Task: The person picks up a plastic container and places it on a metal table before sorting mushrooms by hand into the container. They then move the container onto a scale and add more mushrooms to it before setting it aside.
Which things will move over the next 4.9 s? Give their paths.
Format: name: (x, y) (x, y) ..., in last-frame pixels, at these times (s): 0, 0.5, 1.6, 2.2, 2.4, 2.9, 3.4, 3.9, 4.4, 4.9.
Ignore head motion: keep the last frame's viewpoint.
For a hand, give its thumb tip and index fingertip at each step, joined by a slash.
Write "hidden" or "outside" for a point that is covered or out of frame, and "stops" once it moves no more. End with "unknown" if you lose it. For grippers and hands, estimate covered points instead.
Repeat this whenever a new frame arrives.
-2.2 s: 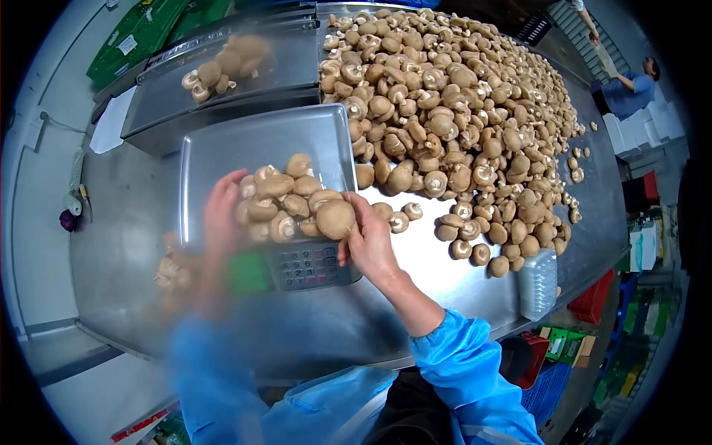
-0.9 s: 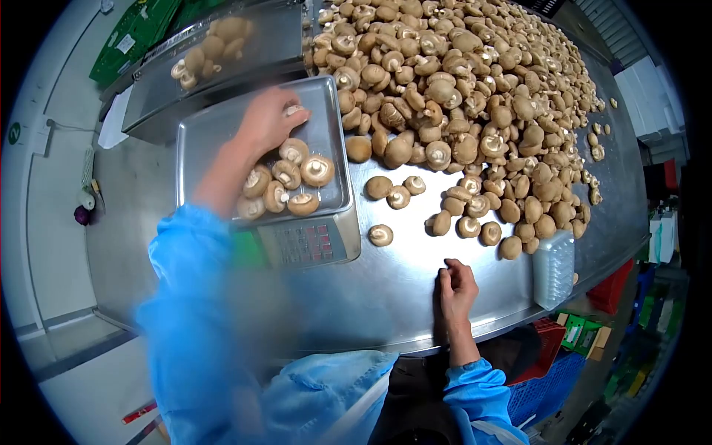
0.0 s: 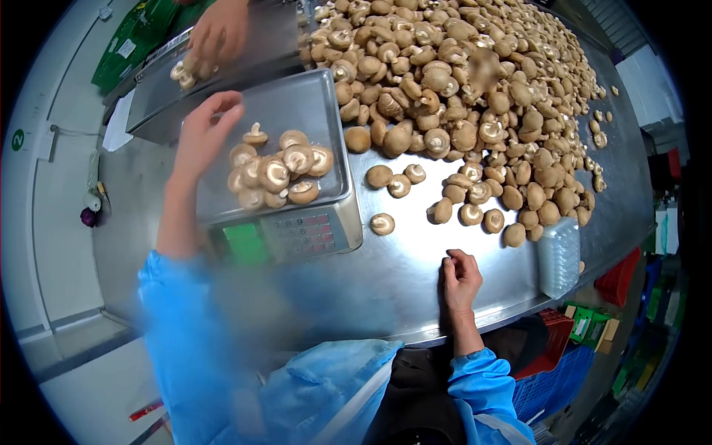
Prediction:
clear plastic tray of mushrooms: (278, 174) (278, 174) (290, 174) (289, 172) (292, 172) (293, 164) (294, 166) (287, 168) stops
small brown mushroom: (383, 224) (383, 224) (383, 224) (378, 230) (383, 177) (319, 141) stops
left hand: (242, 112)/(242, 101) (260, 123)/(260, 116) (262, 154)/(261, 130) (277, 182)/(252, 139) (281, 184)/(258, 142) (289, 177)/(266, 140) (287, 182)/(262, 143) (334, 180)/(311, 133) (433, 292)/(445, 281) (447, 324)/(453, 313)
right hand: (448, 260)/(451, 253) (448, 259)/(450, 253) (409, 244)/(416, 226) (378, 236)/(382, 215) (381, 187)/(387, 161) (319, 168)/(324, 135) (373, 194)/(368, 177) (439, 300)/(435, 296) (570, 255)/(594, 243) (554, 283)/(586, 261)

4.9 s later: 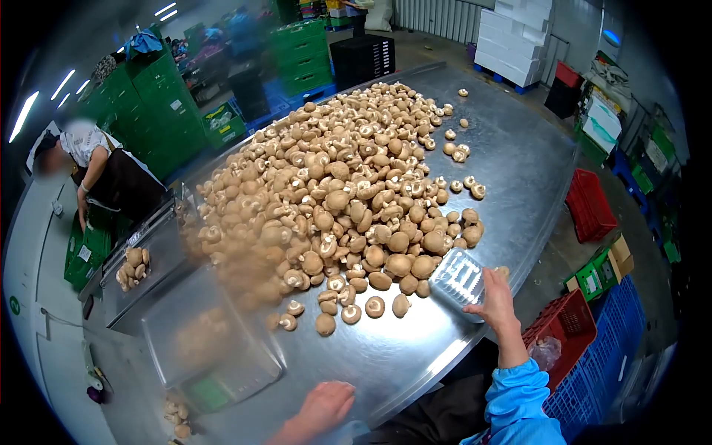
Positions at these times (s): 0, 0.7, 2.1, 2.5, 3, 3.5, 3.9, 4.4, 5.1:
clear plastic tray: hidden hidden (357, 373) (354, 370) (339, 310) (345, 341) (327, 293) (324, 298) (336, 356)
left hand: (354, 401)/(354, 391) (373, 409)/(374, 400) (323, 367)/(329, 368) (319, 381)/(323, 372) (304, 314)/(302, 308) (306, 342)/(302, 329) (294, 301)/(292, 292) (290, 310)/(285, 296) (300, 375)/(295, 361)
right hand: (468, 311)/(486, 268) (464, 311)/(483, 274) (385, 360)/(374, 354) (378, 371)/(381, 356) (358, 302)/(354, 301) (364, 324)/(363, 316) (346, 274)/(345, 277) (347, 284)/(347, 278) (366, 357)/(363, 346)

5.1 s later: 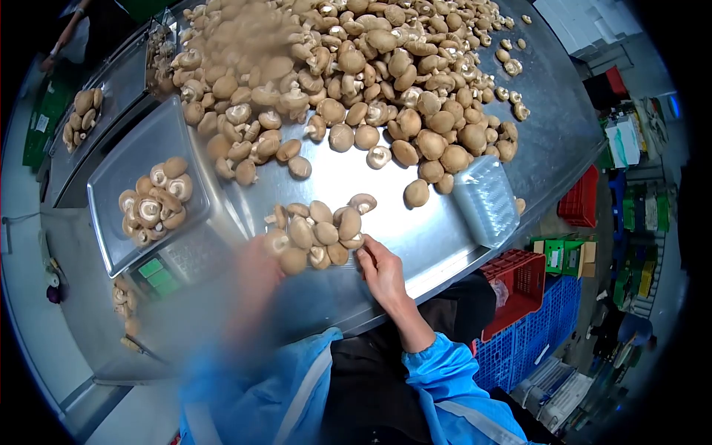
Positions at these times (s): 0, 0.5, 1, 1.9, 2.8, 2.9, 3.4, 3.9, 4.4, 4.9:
clear plastic tray: (317, 236) (318, 243) (317, 243) (314, 243) (307, 240) (307, 240) (307, 240) (311, 240) (334, 242) (334, 242)
split brown mushroom: hidden hidden hidden hidden (277, 212) (277, 212) (280, 209) (279, 208) (375, 242) (393, 251)
left hand: (274, 257)/(269, 236) (288, 258)/(280, 222) (302, 248)/(294, 212) (318, 243)/(314, 214) (258, 267)/(251, 243) (254, 262)/(245, 238) (278, 219)/(281, 195) (274, 219)/(273, 196) (329, 212)/(332, 184) (267, 152)/(279, 131)
right hand: (363, 249)/(361, 233) (368, 239)/(371, 217) (349, 241)/(351, 217) (321, 277)/(325, 220) (357, 270)/(367, 245) (362, 267)/(368, 245) (375, 267)/(380, 249) (366, 261)/(365, 246) (388, 244)/(368, 226) (368, 264)/(361, 242)

